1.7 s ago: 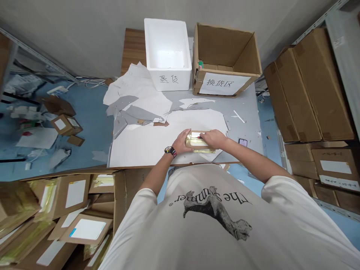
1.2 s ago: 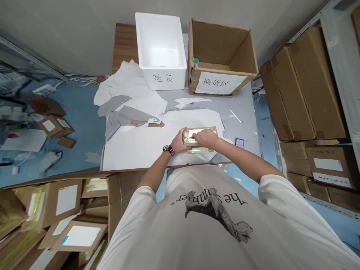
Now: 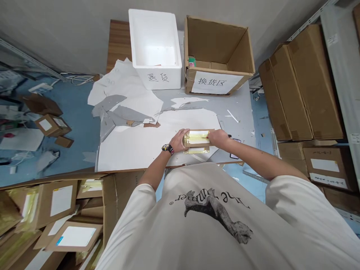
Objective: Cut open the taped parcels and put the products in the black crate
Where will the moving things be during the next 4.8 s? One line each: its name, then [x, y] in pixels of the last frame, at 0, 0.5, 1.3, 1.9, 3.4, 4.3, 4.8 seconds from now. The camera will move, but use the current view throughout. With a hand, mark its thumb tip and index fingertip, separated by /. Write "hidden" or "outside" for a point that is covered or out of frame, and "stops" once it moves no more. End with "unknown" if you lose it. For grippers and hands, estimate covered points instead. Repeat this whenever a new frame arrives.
red and black utility knife: [210, 137] [222, 139] [224, 134] [218, 136] [225, 142] [226, 141] [199, 140]
left hand: [188, 148]/[190, 130] [189, 149]/[190, 131] [192, 148]/[190, 129] [206, 137]/[207, 129] [209, 144]/[209, 135] [209, 144]/[211, 137] [206, 143]/[202, 131]
right hand: [215, 139]/[212, 140] [229, 140]/[225, 140] [221, 138]/[223, 135] [217, 139]/[216, 134] [227, 145]/[225, 149] [222, 141]/[229, 143] unknown

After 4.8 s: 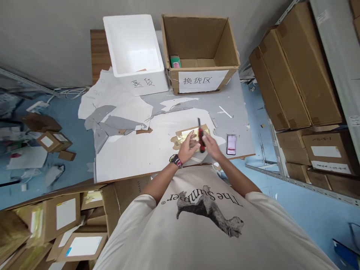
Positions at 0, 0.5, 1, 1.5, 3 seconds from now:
red and black utility knife: [192, 141] [164, 142] [170, 148] [169, 152] [166, 148]
left hand: [198, 143]/[193, 131] [165, 146]/[165, 142] [170, 150]/[174, 146] [168, 154]/[172, 150] [166, 156]/[169, 147]

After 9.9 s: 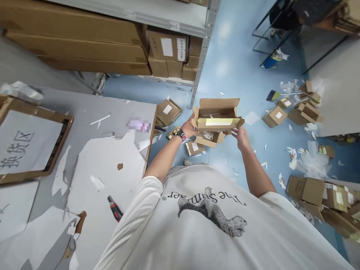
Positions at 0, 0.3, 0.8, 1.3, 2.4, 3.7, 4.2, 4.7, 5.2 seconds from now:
small taped cardboard parcel: [217, 120] [213, 135] hidden hidden hidden hidden hidden hidden hidden
long taped cardboard parcel: hidden hidden outside outside outside outside [61, 268] outside outside
left hand: [201, 132]/[200, 115] [189, 143]/[189, 126] [131, 180]/[125, 172] [118, 234]/[109, 231] outside [97, 259]/outside [111, 229]/[95, 242] outside outside
right hand: [240, 122]/[234, 124] [249, 129]/[243, 129] [134, 157]/[137, 153] [94, 225]/[101, 217] outside unknown

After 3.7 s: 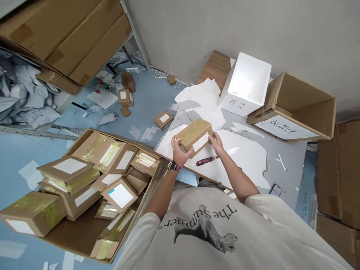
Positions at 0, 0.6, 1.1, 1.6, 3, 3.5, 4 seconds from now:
long taped cardboard parcel: [194, 137] [209, 138] [213, 136] stops
taped parcel with yellow-marked white label: [67, 173] [67, 173] [67, 173] [75, 175] [56, 255] outside outside
small parcel with blue-marked white label: [120, 195] [120, 195] [120, 195] [120, 195] [117, 201] [98, 200] hidden
left hand: [190, 149]/[182, 139] [202, 156]/[199, 145] [132, 175]/[121, 168] [94, 181]/[82, 192] outside outside outside

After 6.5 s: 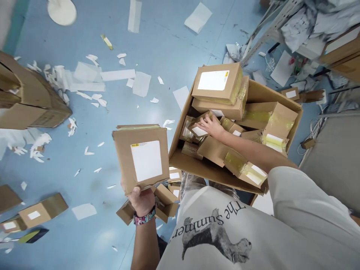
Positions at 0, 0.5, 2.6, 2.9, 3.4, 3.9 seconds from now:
taped parcel with yellow-marked white label: [143, 157] [239, 133] [257, 140] [296, 162] [329, 237] [290, 228]
small parcel with blue-marked white label: [201, 127] [192, 141] [183, 135] stops
left hand: [139, 185]/[131, 172] [194, 157]/[181, 143] [230, 138]/[219, 121] [265, 158]/[253, 132] [313, 224]/[323, 214] [283, 218]/[283, 209]
right hand: [199, 135]/[193, 125] [241, 152]/[257, 128] [245, 151]/[254, 138] [261, 169]/[276, 156] [294, 220]/[296, 218] [278, 234]/[283, 238]

